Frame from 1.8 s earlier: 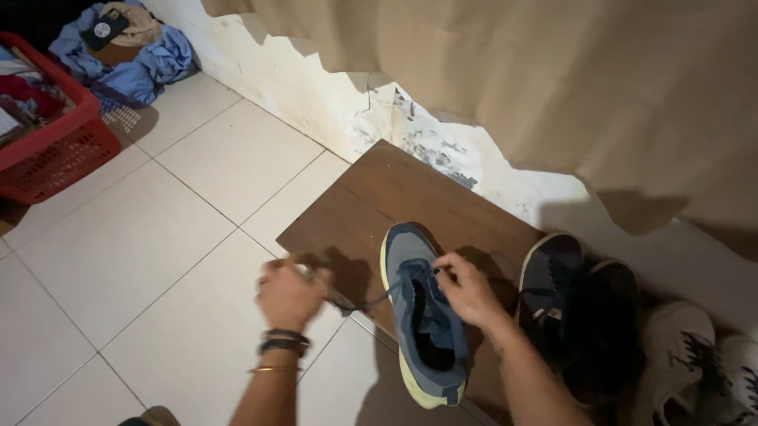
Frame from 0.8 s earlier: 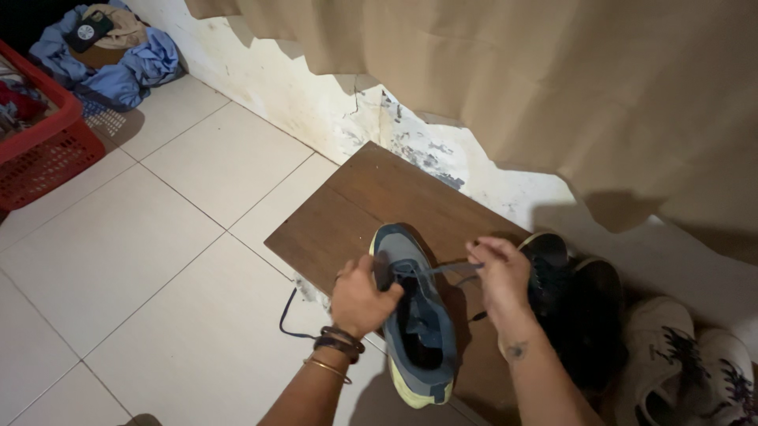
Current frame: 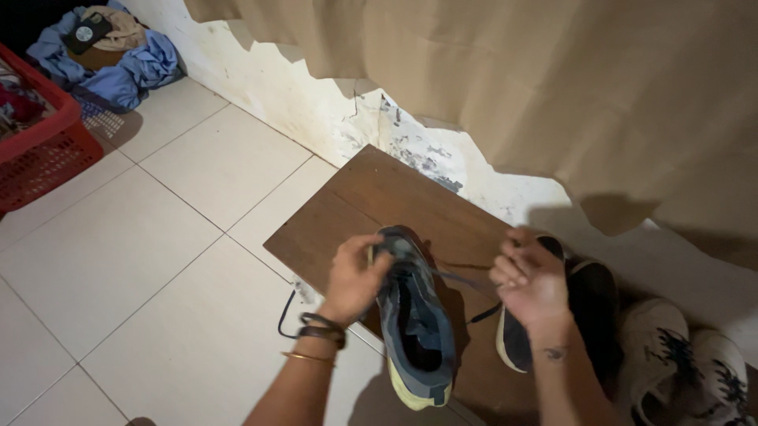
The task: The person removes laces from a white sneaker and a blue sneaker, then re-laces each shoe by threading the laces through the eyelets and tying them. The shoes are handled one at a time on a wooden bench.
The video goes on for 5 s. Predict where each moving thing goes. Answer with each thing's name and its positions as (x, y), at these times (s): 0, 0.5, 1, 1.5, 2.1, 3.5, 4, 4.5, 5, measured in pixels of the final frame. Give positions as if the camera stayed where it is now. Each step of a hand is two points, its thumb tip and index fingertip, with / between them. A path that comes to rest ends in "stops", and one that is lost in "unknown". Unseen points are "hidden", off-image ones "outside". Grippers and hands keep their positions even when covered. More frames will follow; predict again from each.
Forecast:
dark blue shoelace: (436, 273) (436, 249) (437, 274) (414, 256) (415, 270) (397, 289) (394, 288) (380, 283) (394, 285)
left hand: (381, 256)/(378, 235) (420, 264)/(428, 272) (430, 283)/(435, 281) (401, 251)/(399, 239) (396, 281)/(379, 278) (382, 292)/(389, 292) (380, 293)/(386, 295) (274, 246)/(285, 247) (381, 295)/(381, 289)
right hand: (519, 251)/(513, 246) (464, 265)/(459, 261) (442, 265)/(444, 262) (433, 251)/(423, 248) (452, 251)/(452, 244) (400, 296)/(400, 288) (396, 294)/(396, 288) (416, 289)/(415, 272) (416, 290)/(413, 281)

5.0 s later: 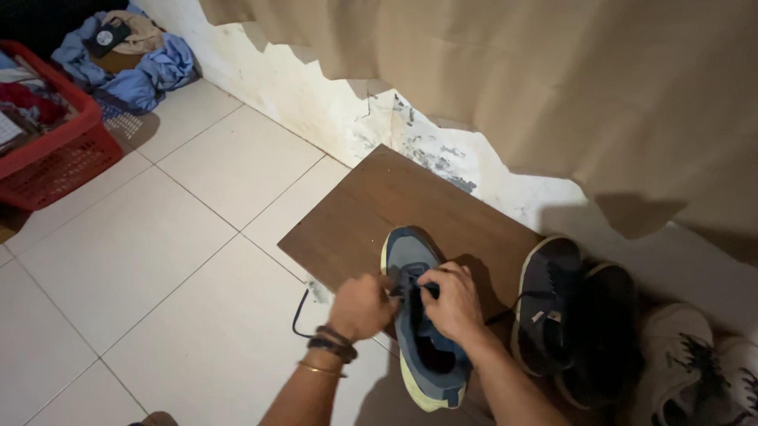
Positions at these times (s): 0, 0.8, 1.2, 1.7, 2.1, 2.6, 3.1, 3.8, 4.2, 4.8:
dark blue shoelace: (403, 286) (372, 291) (393, 293) (400, 286) (378, 271) (389, 293) (386, 261) (413, 273) (425, 281) (426, 279)
left hand: (390, 297)/(390, 290) (272, 259)/(275, 269) (363, 301)/(356, 300) (379, 287)/(382, 287) (283, 226)/(293, 219) (323, 255)/(337, 251) (330, 253)/(348, 247) (394, 270)/(400, 261) (421, 286)/(420, 283) (423, 289)/(420, 289)
right hand: (425, 291)/(422, 283) (425, 288)/(426, 271) (424, 296)/(431, 277) (431, 289)/(433, 279) (436, 284)/(436, 277) (416, 276)/(410, 251) (438, 252)/(427, 259) (436, 291)/(438, 280) (443, 283)/(438, 283) (442, 285)/(438, 283)

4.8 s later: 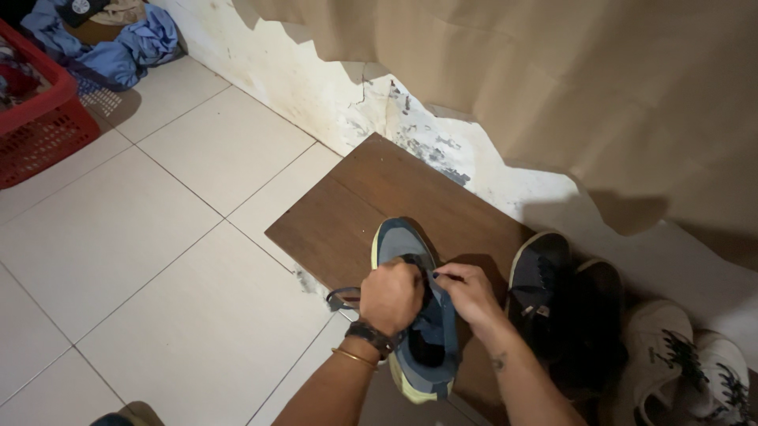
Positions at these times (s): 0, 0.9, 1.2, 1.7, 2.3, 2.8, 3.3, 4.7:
dark blue shoelace: (422, 271) (427, 274) (439, 271) (444, 275) (423, 280) (450, 263) (462, 262) (404, 280)
left hand: (418, 281)/(415, 281) (423, 281)/(419, 276) (411, 282)/(395, 263) (395, 271)/(394, 255) (404, 272)/(405, 263) (420, 304)/(408, 266) (409, 301)/(392, 252) (388, 286)/(394, 292)
right hand: (437, 277)/(432, 275) (441, 274)/(434, 272) (486, 252)/(483, 245) (556, 227)/(550, 221) (433, 286)/(435, 287) (500, 240)/(499, 244) (590, 222)/(584, 219) (409, 287)/(407, 280)

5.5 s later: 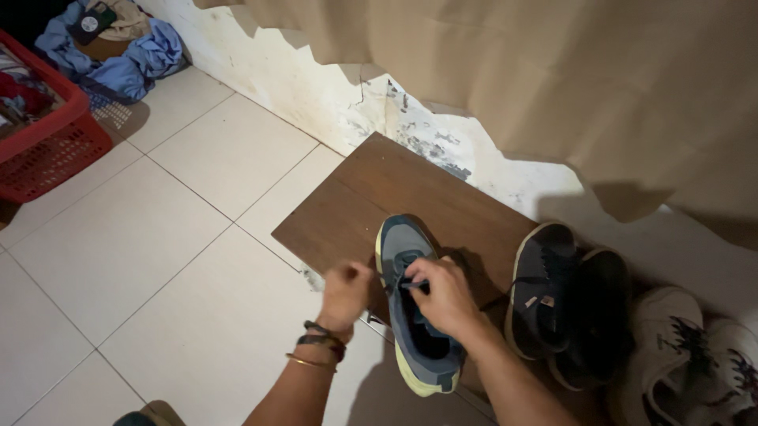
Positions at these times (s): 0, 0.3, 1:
dark blue shoelace: (400, 280) (396, 279) (409, 267)
left hand: (368, 268)/(373, 273) (276, 244)/(284, 244) (384, 288)/(380, 283)
right hand: (415, 289)/(412, 272) (443, 269)/(440, 255) (437, 264)/(438, 249)

